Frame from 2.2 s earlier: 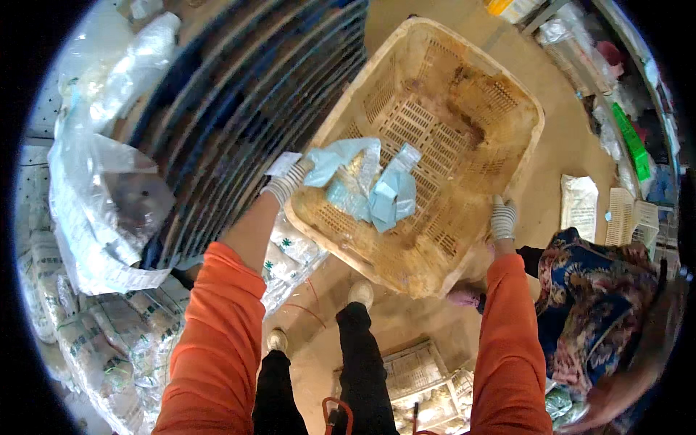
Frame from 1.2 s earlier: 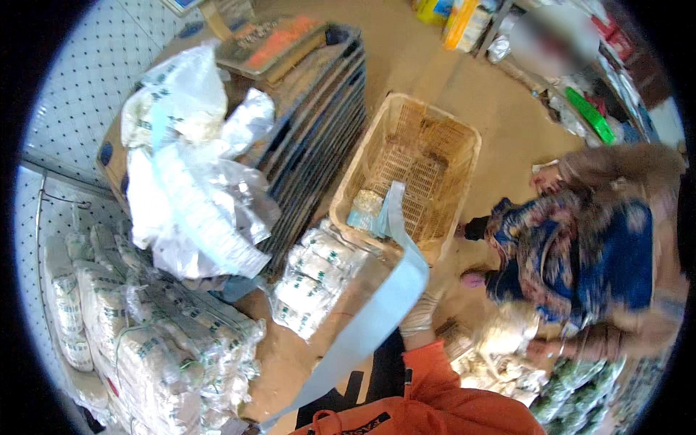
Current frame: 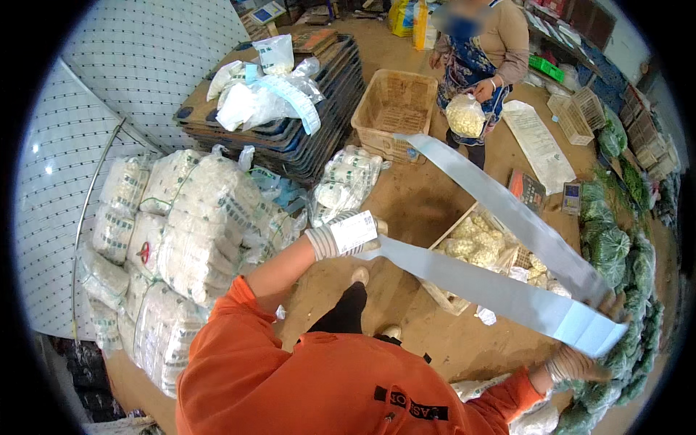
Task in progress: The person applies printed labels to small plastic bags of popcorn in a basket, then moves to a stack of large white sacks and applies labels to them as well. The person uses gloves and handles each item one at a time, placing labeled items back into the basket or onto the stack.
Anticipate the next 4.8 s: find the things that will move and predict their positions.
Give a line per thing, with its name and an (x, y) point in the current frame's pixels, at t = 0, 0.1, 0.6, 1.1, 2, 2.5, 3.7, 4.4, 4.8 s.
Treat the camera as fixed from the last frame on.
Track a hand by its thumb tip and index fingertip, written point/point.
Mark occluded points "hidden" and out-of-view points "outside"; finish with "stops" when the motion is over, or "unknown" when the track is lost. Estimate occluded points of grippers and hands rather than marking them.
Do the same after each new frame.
long blue label backing strip: (544, 310) (557, 337) (487, 360) (400, 304) (361, 297) (400, 302) (336, 333) (255, 349) (268, 334)
white printed label: (353, 232) (352, 235) (299, 234) (301, 279) (371, 276) (480, 269) hidden hidden hidden
left hand: (374, 245)/(379, 233) (375, 250)/(380, 236) (301, 251)/(314, 238) (326, 316)/(347, 281) (353, 293)/(364, 282) (359, 324)/(361, 313) (289, 392)/(291, 388) (264, 365)/(253, 340) (272, 354)/(275, 342)
right hand: (619, 372)/(628, 305) (618, 400)/(638, 333) (607, 429)/(615, 406) (354, 320)/(360, 303) (392, 272)/(394, 266) (486, 267)/(495, 270) (388, 298)/(382, 303) (258, 352)/(248, 332) (264, 322)/(255, 306)

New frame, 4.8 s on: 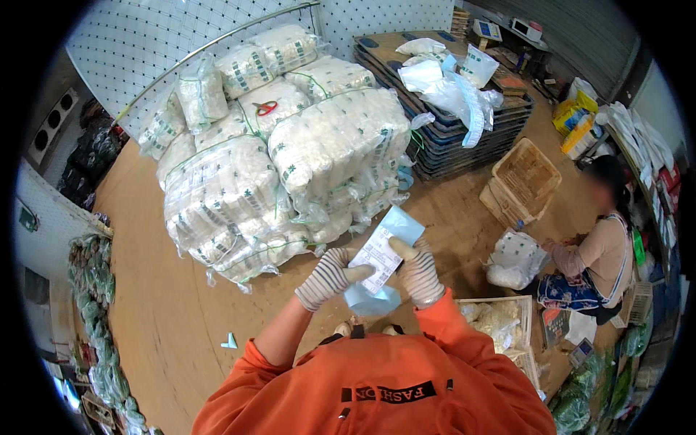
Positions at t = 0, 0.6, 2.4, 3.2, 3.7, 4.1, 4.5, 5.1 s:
long blue label backing strip: (383, 252) (387, 237) (391, 237) (428, 213) (426, 218) (423, 231) (412, 266) (416, 281)
white printed label: hidden hidden (458, 186) (391, 247) (383, 262) (436, 219) hidden hidden
left hand: (372, 271)/(375, 264) (331, 294)/(338, 281) (273, 319)/(271, 312) (392, 252)/(395, 245) (380, 267)/(384, 257) (409, 244)/(417, 233) (424, 243)/(428, 246) (417, 285)/(424, 279)
right hand: (395, 241)/(392, 224) (443, 178)/(449, 160) (484, 162)/(490, 152) (470, 174)/(475, 152) (479, 169)/(485, 150) (463, 181)/(468, 158) (439, 248)/(439, 231) (422, 279)/(425, 273)

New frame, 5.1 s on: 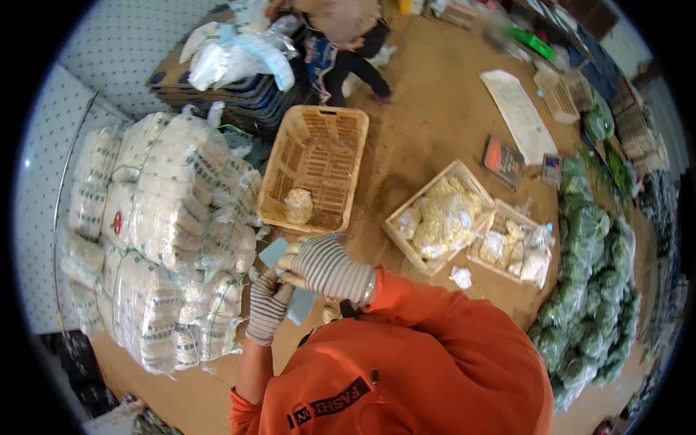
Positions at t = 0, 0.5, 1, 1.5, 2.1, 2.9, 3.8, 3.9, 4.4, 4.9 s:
long blue label backing strip: (288, 281) (263, 282) (173, 309) (142, 310) (240, 239) (250, 210) (164, 276) (161, 297) (163, 342) (203, 394)
white printed label: hidden hidden (267, 175) (323, 192) (280, 162) (280, 162) hidden hidden hidden hidden
white printed label: hidden hidden hidden hidden hidden hidden (156, 267) (149, 288) (162, 345) (131, 228)
left hand: (293, 282)/(297, 270) (270, 285)/(274, 277) (147, 328)/(148, 320) (107, 330)/(112, 323) (218, 244)/(220, 249) (226, 219)/(229, 223) (143, 291)/(144, 279) (155, 311)/(154, 296) (180, 347)/(178, 339) (194, 421)/(194, 421)
right hand: (289, 277)/(291, 267) (263, 281)/(267, 275) (221, 177)/(221, 179) (308, 174)/(309, 182) (377, 135)/(383, 137) (368, 18)/(364, 7) (154, 260)/(157, 263) (146, 275)/(148, 278) (158, 341)/(150, 330) (128, 223)/(133, 239)

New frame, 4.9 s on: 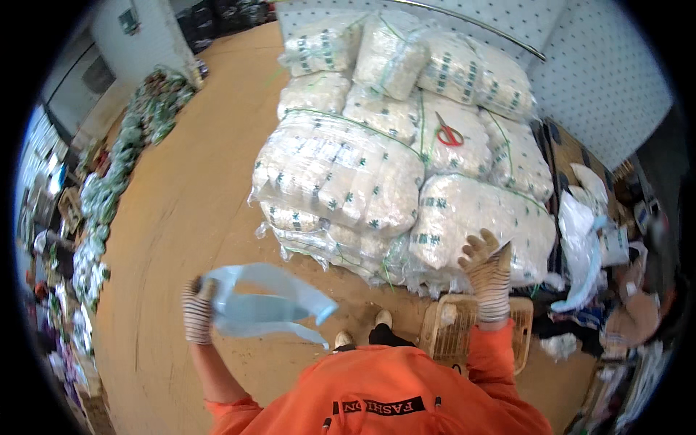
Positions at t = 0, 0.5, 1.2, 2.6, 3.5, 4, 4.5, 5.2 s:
long blue label backing strip: (261, 299) (236, 278) (311, 225) (353, 194) (336, 243) (328, 241) (351, 241) (392, 222)
white printed label: (501, 250) (365, 169) stops
white printed label: hidden hidden hidden hidden (349, 235) (374, 191) (389, 164) (388, 175)
left hand: (214, 283)/(209, 274) (305, 232)/(310, 204) (360, 213)/(357, 207) (346, 228)/(327, 204) (336, 265)/(343, 261) (366, 218)/(363, 200) (386, 226)/(379, 211) (391, 220)/(365, 197)
right hand: (505, 243)/(478, 233) (372, 169)/(371, 167) (370, 190)/(357, 170) (359, 174)/(346, 177) (369, 224)/(366, 224) (368, 181)/(356, 162) (390, 179)/(382, 161) (406, 214)/(400, 219)

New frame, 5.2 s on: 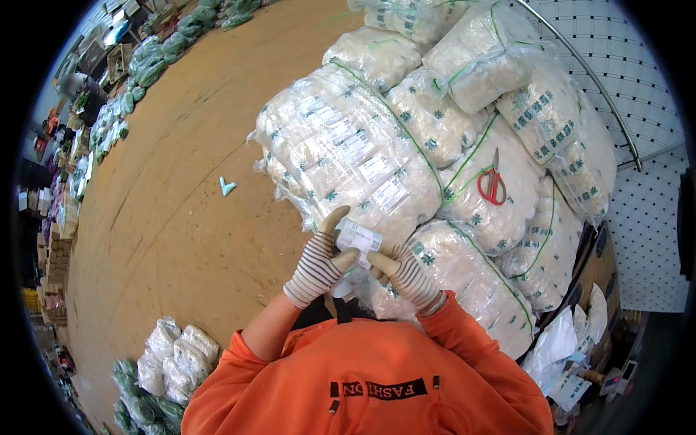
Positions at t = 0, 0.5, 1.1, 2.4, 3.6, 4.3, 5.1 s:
long blue label backing strip: (352, 256) (321, 251) (314, 255) (350, 269) (327, 294) (358, 314) (346, 292)
white printed label: (360, 239) (328, 243) hidden (405, 224) (410, 221) stops
white printed label: hidden hidden hidden hidden (336, 281) (463, 310) (443, 278)
left hand: (351, 254)/(342, 210) (325, 264)/(335, 254) (356, 258)/(371, 227) (398, 263)/(395, 241) (318, 304)/(327, 281) (329, 325)/(335, 312) (399, 304)/(396, 296)
right hand: (374, 256)/(366, 256) (350, 248)/(361, 233) (409, 268)/(401, 225) (413, 231)/(406, 220) (347, 291)/(341, 290) (456, 314)/(452, 301) (419, 294)/(420, 266)

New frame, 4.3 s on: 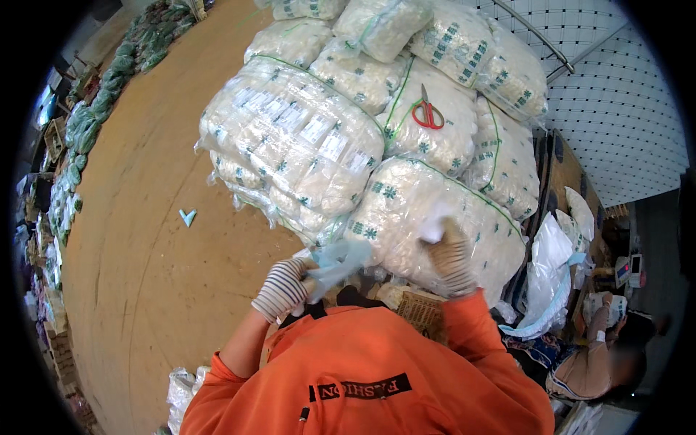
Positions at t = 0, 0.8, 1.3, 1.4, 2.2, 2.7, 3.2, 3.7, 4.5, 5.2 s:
long blue label backing strip: (337, 264) (320, 254) (311, 245) (312, 241) (339, 252) (302, 268) (293, 280) (334, 287) (340, 267) (381, 263)
white printed label: (435, 223) (405, 204) (389, 194) (390, 196) (388, 208) stops
white printed label: hidden hidden hidden hidden hidden (319, 241) (309, 268) (460, 222) (405, 210) (415, 219)
left hand: (314, 285)/(315, 271) (375, 247)/(370, 243) (364, 224)/(360, 219) (363, 223)/(361, 218) (336, 234)/(341, 215) (272, 259)/(268, 232) (304, 295)/(307, 280) (326, 307)/(328, 280) (390, 270)/(389, 252) (371, 271)/(358, 239)
right hand: (430, 229)/(422, 221) (389, 229)/(379, 203) (395, 200)/(390, 182) (395, 200)/(390, 185) (396, 238)/(382, 224) (318, 273)/(312, 257) (314, 290)/(315, 281) (455, 229)/(437, 220) (415, 218)/(405, 203) (401, 261)/(393, 265)

